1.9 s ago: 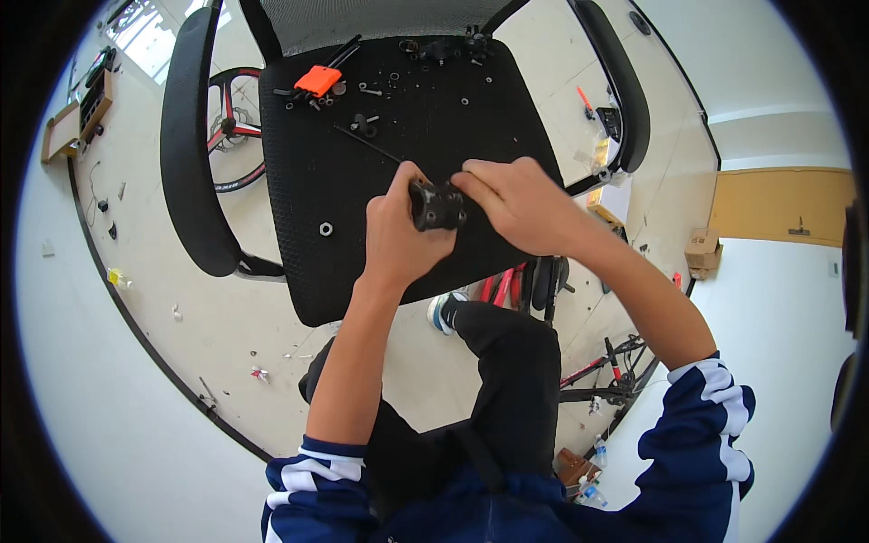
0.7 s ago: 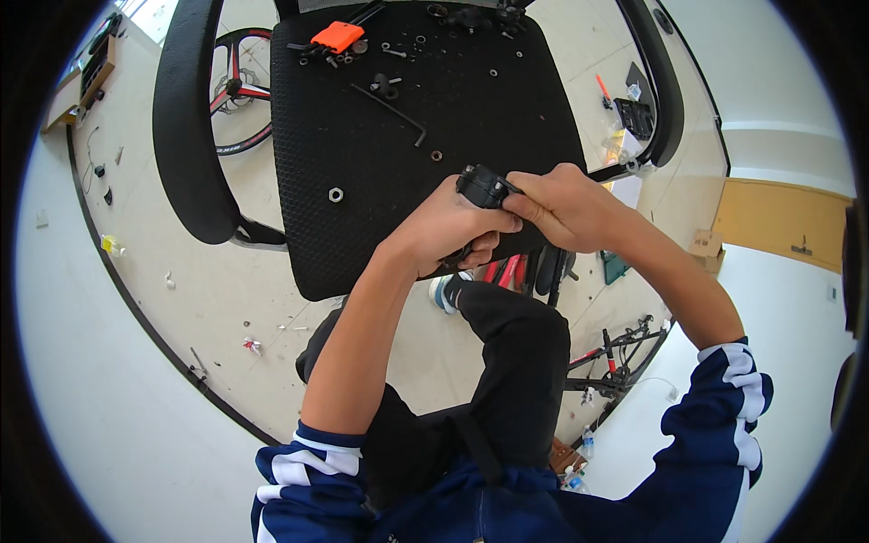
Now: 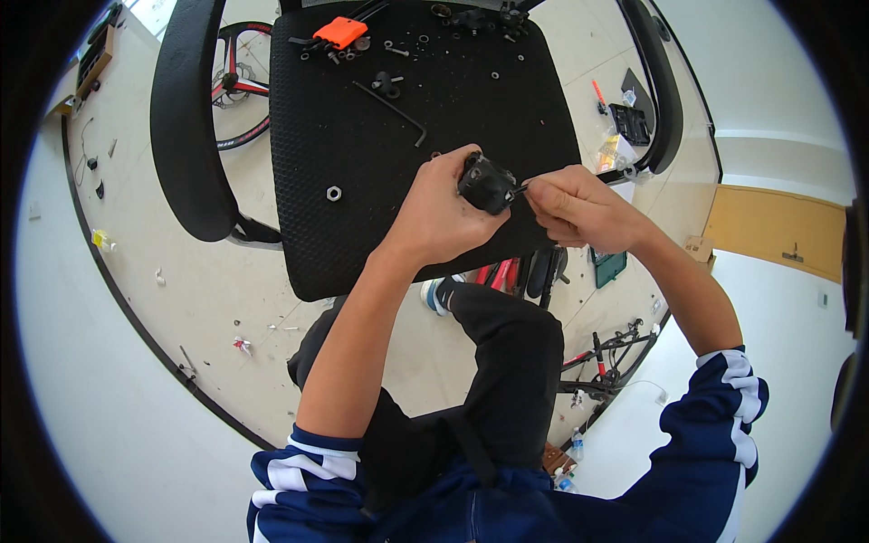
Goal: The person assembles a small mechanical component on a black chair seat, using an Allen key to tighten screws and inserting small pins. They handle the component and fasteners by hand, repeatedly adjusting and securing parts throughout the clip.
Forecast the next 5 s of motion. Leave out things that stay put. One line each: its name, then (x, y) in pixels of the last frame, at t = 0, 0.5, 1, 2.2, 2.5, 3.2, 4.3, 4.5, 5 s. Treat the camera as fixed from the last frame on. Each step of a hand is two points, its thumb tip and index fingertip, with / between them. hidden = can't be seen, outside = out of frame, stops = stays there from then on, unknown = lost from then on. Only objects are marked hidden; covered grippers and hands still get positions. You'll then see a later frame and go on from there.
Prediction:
black bicycle stem clamp: (486, 185) (484, 181) (491, 194) (506, 192) (463, 166) (504, 226) (465, 312) (482, 384) (505, 527)
dark L-shaped Allen key: (521, 189) hidden hidden hidden (479, 152) (523, 178) (531, 337) (553, 459) outside
left hand: (503, 207)/(477, 192) (488, 196)/(465, 176) (504, 218)/(481, 197) (532, 214)/(497, 189) (462, 198)/(445, 169) (492, 245)/(486, 217) (501, 311)/(470, 309) (515, 383)/(486, 381) (513, 526)/(510, 522)
right hand: (527, 187)/(556, 220) (518, 180)/(550, 217) (520, 198)/(535, 214) (509, 162)/(511, 181) (473, 170)/(494, 170) (469, 110)/(451, 106) (544, 369)/(544, 347) (527, 494)/(546, 485) outside

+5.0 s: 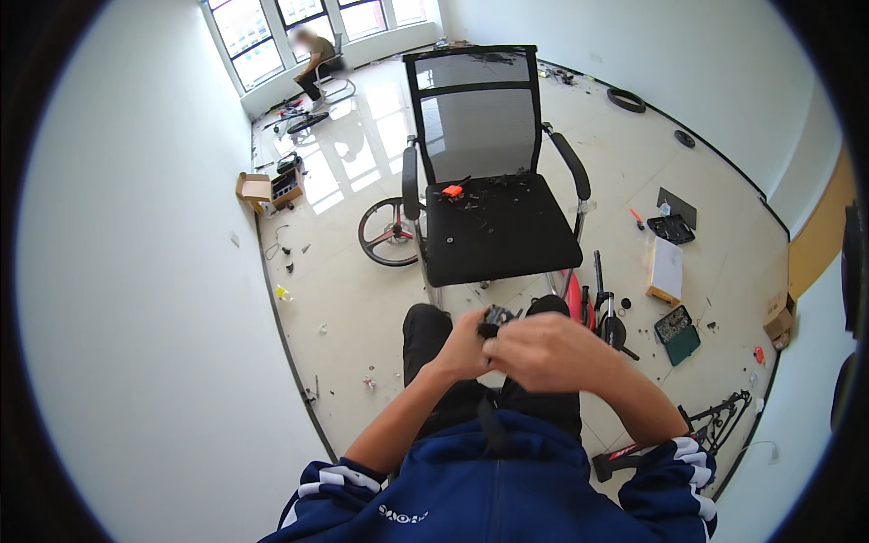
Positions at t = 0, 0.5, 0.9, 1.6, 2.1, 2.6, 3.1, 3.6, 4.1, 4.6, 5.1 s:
black bicycle stem clamp: (494, 322) (468, 323) (463, 352) (472, 380) (462, 387) (464, 369) (472, 367) (479, 369) (485, 368) (481, 365) (433, 321)
dark L-shaped Allen key: (517, 316) hidden hidden (461, 360) (451, 361) (500, 355) (517, 313) (514, 310) (501, 313) (513, 308) (493, 327)
left hand: (508, 348)/(501, 331) (483, 340)/(480, 311) (476, 364)/(472, 345) (490, 401)/(487, 380) (472, 405)/(472, 385) (480, 385)/(470, 369) (485, 360)/(468, 355) (485, 362)/(469, 356) (490, 363)/(478, 357) (492, 365)/(478, 359) (463, 329)/(455, 335)
right hand: (496, 369)/(499, 354) (402, 300)/(432, 297) (383, 347)/(431, 352) (462, 372)/(482, 365) (461, 380)/(480, 376) (498, 365)/(516, 369) (513, 316)/(513, 354) (509, 312)/(513, 348) (501, 325)/(505, 342) (498, 310)/(493, 270) (476, 375)/(473, 361)

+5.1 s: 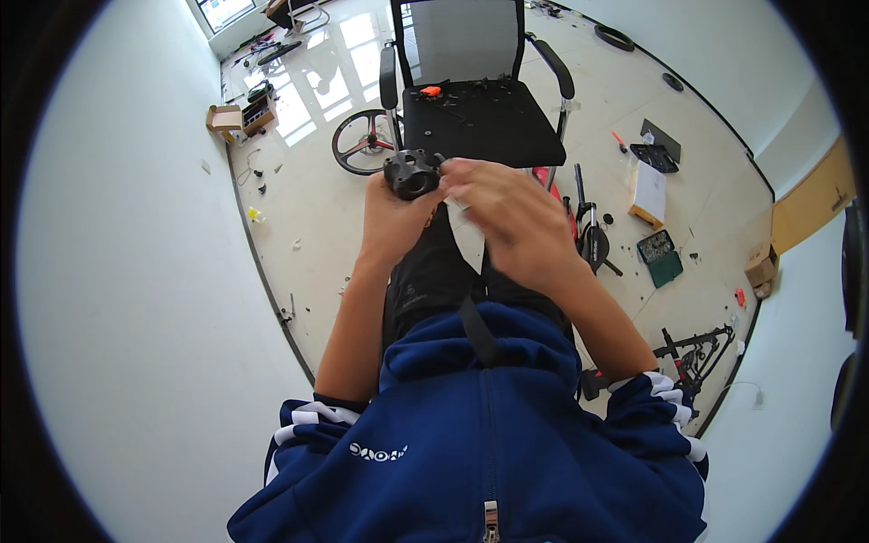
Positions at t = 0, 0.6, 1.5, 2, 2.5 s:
black bicycle stem clamp: (413, 174) (422, 178) (399, 181) (415, 193) (426, 201)
dark L-shaped Allen key: (481, 166) (448, 180) (470, 180) (459, 174) (452, 225)
left hand: (446, 182)/(436, 190) (455, 194)/(447, 192) (432, 183)/(412, 196) (451, 202)/(430, 211) (469, 219)/(461, 225)
right hand: (466, 206)/(461, 190) (456, 241)/(440, 226) (495, 208)/(511, 204) (479, 176)/(479, 181) (422, 216)/(477, 199)

